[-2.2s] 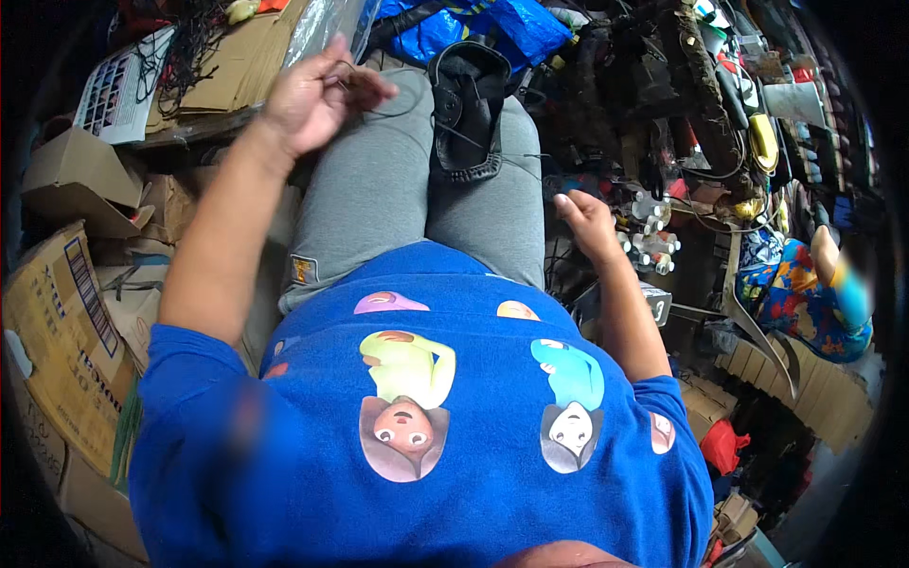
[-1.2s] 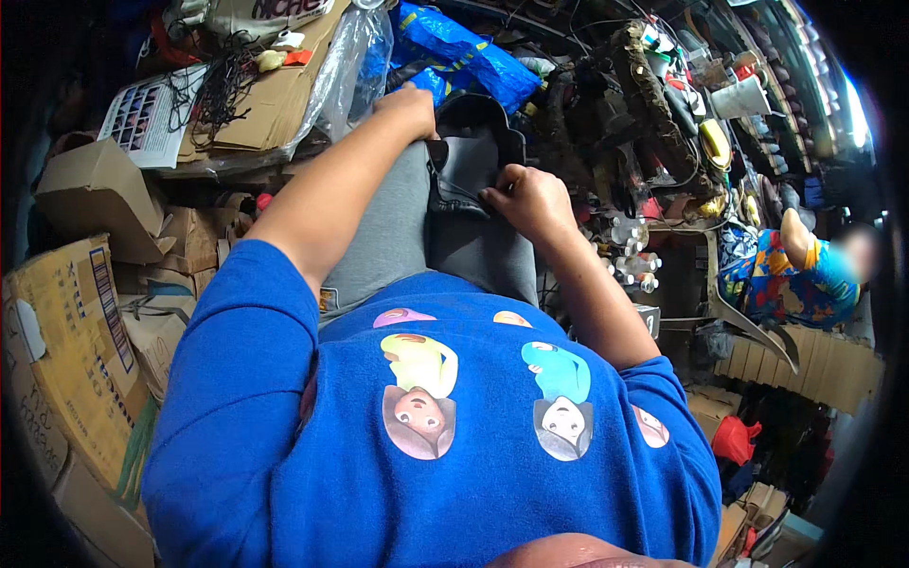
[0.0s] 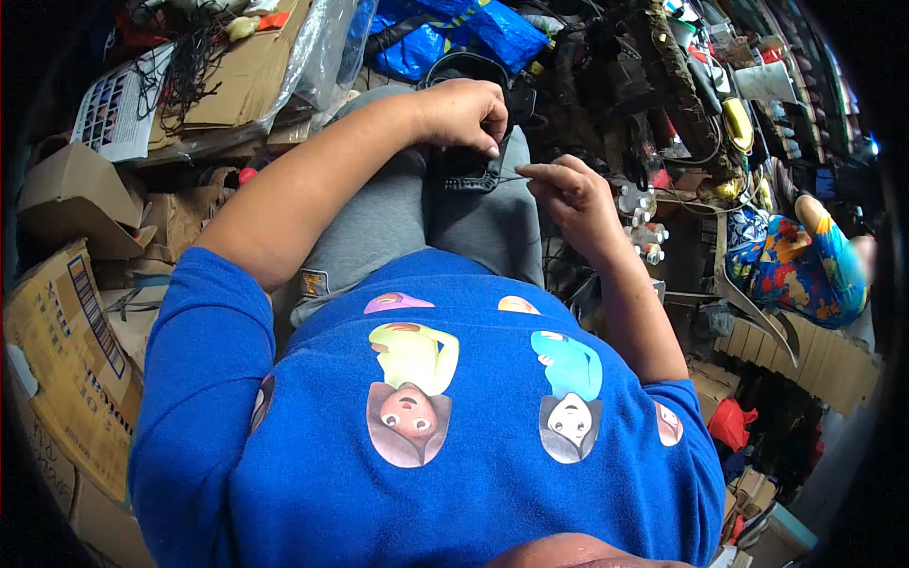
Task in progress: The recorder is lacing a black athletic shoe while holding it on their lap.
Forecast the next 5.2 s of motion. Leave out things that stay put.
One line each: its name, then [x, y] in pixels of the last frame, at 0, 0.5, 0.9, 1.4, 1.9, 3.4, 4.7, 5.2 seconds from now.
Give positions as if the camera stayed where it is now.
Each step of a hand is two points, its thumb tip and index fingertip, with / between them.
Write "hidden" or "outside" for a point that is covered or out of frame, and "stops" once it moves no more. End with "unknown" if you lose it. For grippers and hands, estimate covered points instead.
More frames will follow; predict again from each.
thin black lace: [503, 179] [496, 175] [489, 172] [488, 171] [490, 173] [485, 169] [474, 165] [483, 167]
left hand: [488, 155]/[486, 142] [487, 156]/[495, 151] [483, 156]/[495, 152] [474, 154]/[497, 155] [469, 154]/[492, 154] [481, 153]/[494, 153] [430, 166]/[444, 159] [444, 163]/[460, 160]
right hand: [533, 190]/[525, 176] [526, 182]/[515, 170] [523, 179]/[512, 165] [525, 181]/[512, 166] [515, 185]/[509, 170] [513, 178]/[502, 167] [526, 197]/[501, 175] [521, 179]/[500, 168]

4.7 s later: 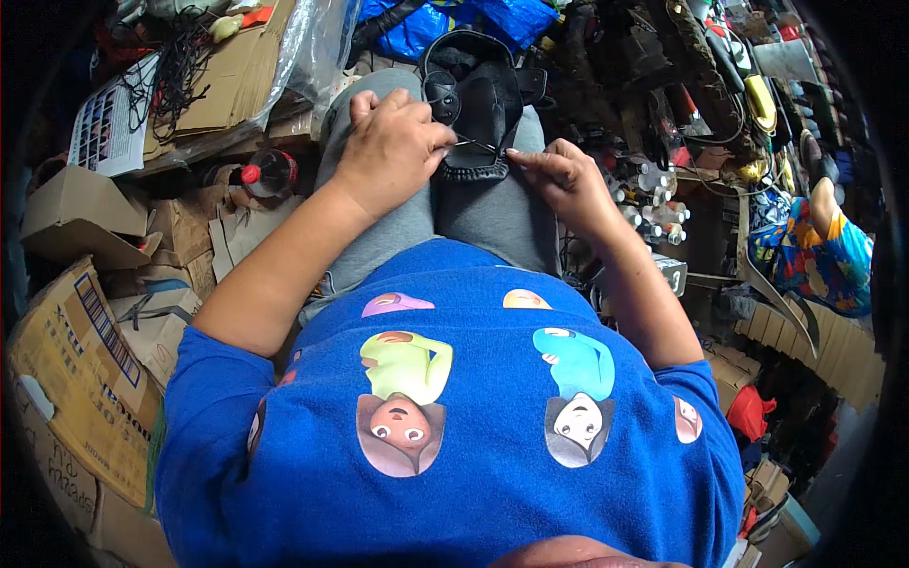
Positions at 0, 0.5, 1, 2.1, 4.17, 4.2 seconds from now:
thin black lace: [486, 148] [495, 149] [493, 149] [491, 150] [509, 154] [510, 154]
left hand: [438, 150]/[452, 142] [452, 146]/[470, 142] [462, 136]/[476, 135] [457, 156]/[470, 145] [464, 141]/[458, 134] [471, 141]/[460, 135]
right hand: [542, 179]/[515, 157] [536, 161]/[513, 149] [529, 161]/[506, 145] [527, 164]/[506, 147] [529, 164]/[533, 159] [533, 168]/[537, 165]

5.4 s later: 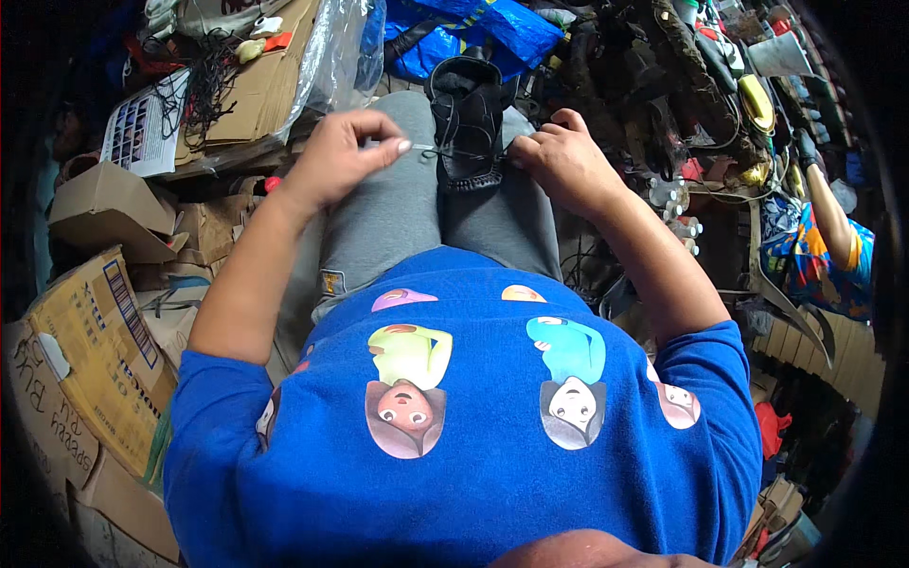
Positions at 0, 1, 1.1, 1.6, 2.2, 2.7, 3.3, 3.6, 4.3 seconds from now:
thin black lace: [472, 155] [508, 155] [510, 155] [486, 155] [513, 154] [501, 160] stops
left hand: [398, 148]/[402, 149] [474, 90]/[492, 106] [461, 82]/[490, 98] [142, 137]/[163, 120] [498, 148]/[504, 117] [487, 155]/[482, 139] [476, 159]/[499, 157] [469, 159]/[492, 150] [437, 177]/[440, 157]
right hand: [530, 162]/[527, 159] [595, 157]/[589, 156] [592, 126]/[582, 126] [653, 188]/[658, 191] [536, 158]/[528, 148] [522, 166]/[512, 155] [525, 175]/[511, 164] [516, 170]/[510, 169] [599, 149]/[588, 151]

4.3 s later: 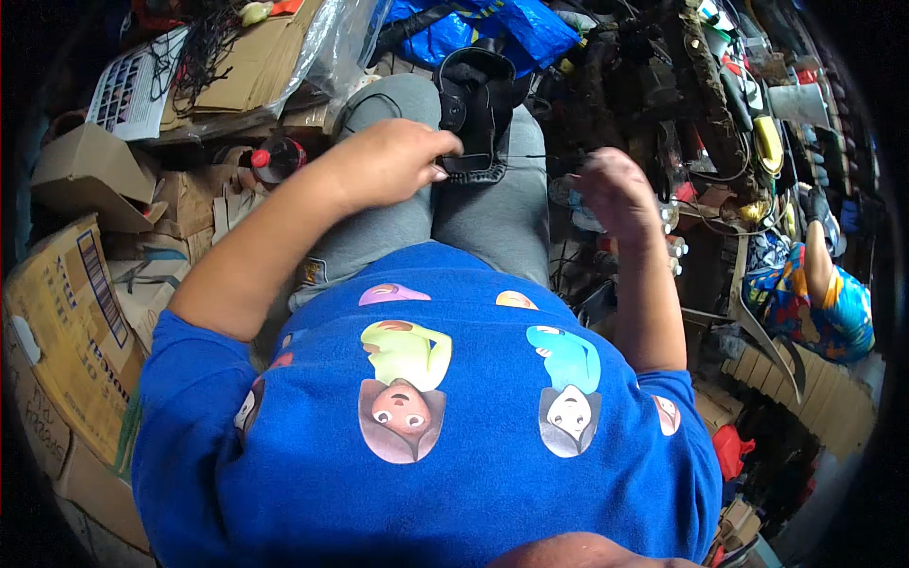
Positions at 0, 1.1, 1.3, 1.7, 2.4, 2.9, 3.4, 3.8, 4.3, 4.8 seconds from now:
thin black lace: [506, 158] [527, 148] [520, 153] [506, 181] [511, 185] [505, 174] [506, 173] [504, 170] stops
left hand: [436, 170]/[442, 150] [520, 111]/[500, 77] [505, 121]/[486, 95] [519, 145]/[501, 124] [504, 147]/[500, 132] [504, 153]/[509, 142] [502, 150]/[513, 143] [495, 149]/[510, 146] [504, 153]/[516, 148] [496, 155]/[515, 149]
right hand: [608, 165]/[596, 165] [609, 182]/[580, 178] [616, 197]/[587, 191] [545, 155]/[542, 157] [563, 207]/[566, 199] [543, 191]/[529, 171] [541, 188]/[532, 170] [535, 186]/[526, 171] [539, 187]/[521, 167] [542, 189]/[523, 171]

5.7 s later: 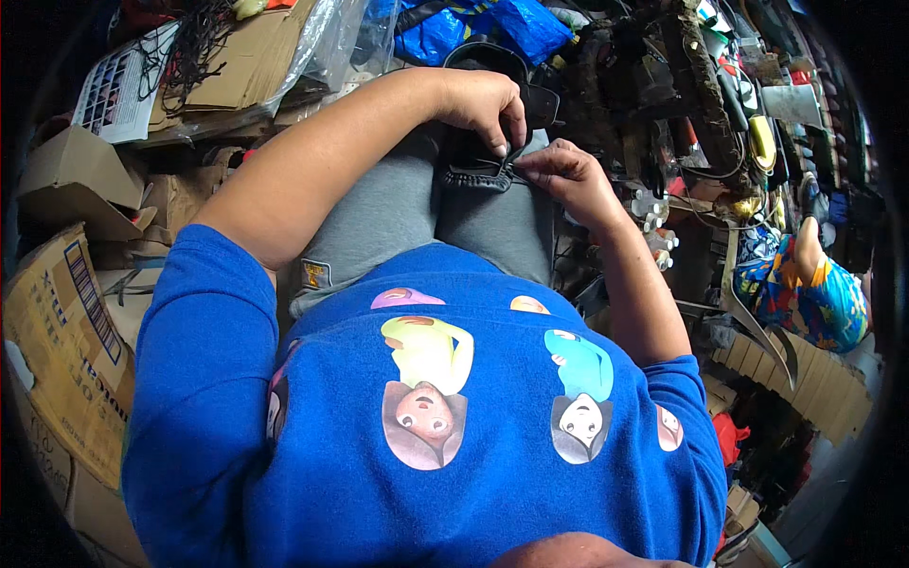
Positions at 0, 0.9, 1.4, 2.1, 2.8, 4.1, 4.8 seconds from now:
black shoe: [480, 125] [481, 117] [478, 111] stops
thin black lace: [501, 166] [483, 157] [495, 160] stops
left hand: [496, 159]/[514, 147] [444, 87]/[483, 79] [452, 154]/[473, 149] [463, 153]/[477, 148] [462, 164]/[467, 157] [463, 151]/[480, 148] [481, 160]/[480, 152]
right hand: [532, 178]/[518, 164] [528, 179]/[518, 164] [547, 182]/[515, 163] [529, 175]/[508, 160] [521, 179]/[507, 157] [519, 175]/[505, 159] [508, 166]/[517, 164]

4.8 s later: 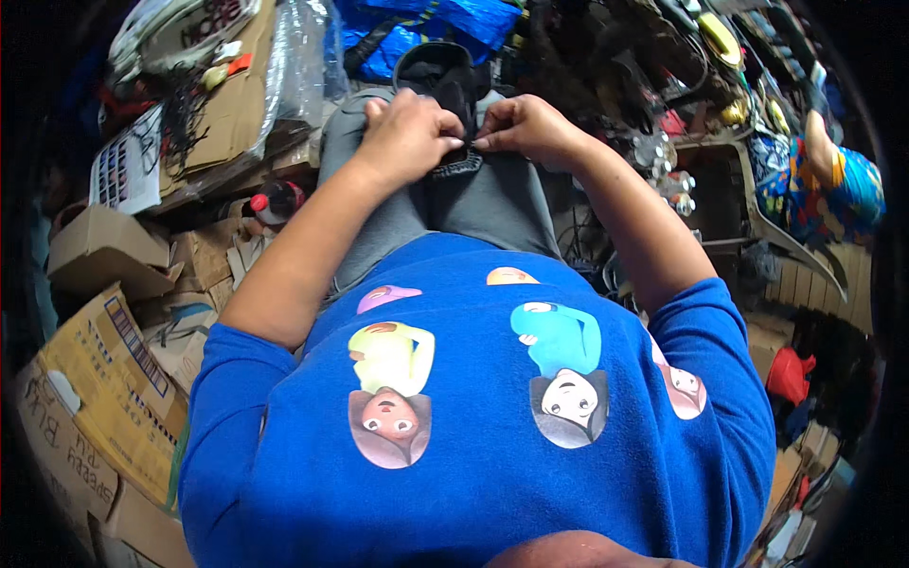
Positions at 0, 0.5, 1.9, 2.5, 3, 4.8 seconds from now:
black shoe: [447, 104] [442, 108] [443, 112] [445, 115] [445, 112] [424, 96]
thin black lace: [467, 146] [495, 150] [467, 133] [483, 133] [477, 139] [448, 125]
left hand: [454, 146]/[451, 140] [450, 139]/[447, 135] [164, 144]/[170, 130] [468, 134]/[465, 120] [456, 140]/[474, 133] [333, 64]/[341, 115]
right hand: [482, 145]/[491, 142] [525, 145]/[528, 138] [628, 171]/[621, 159] [502, 134]/[493, 127] [504, 146]/[489, 138] [539, 147]/[555, 154]

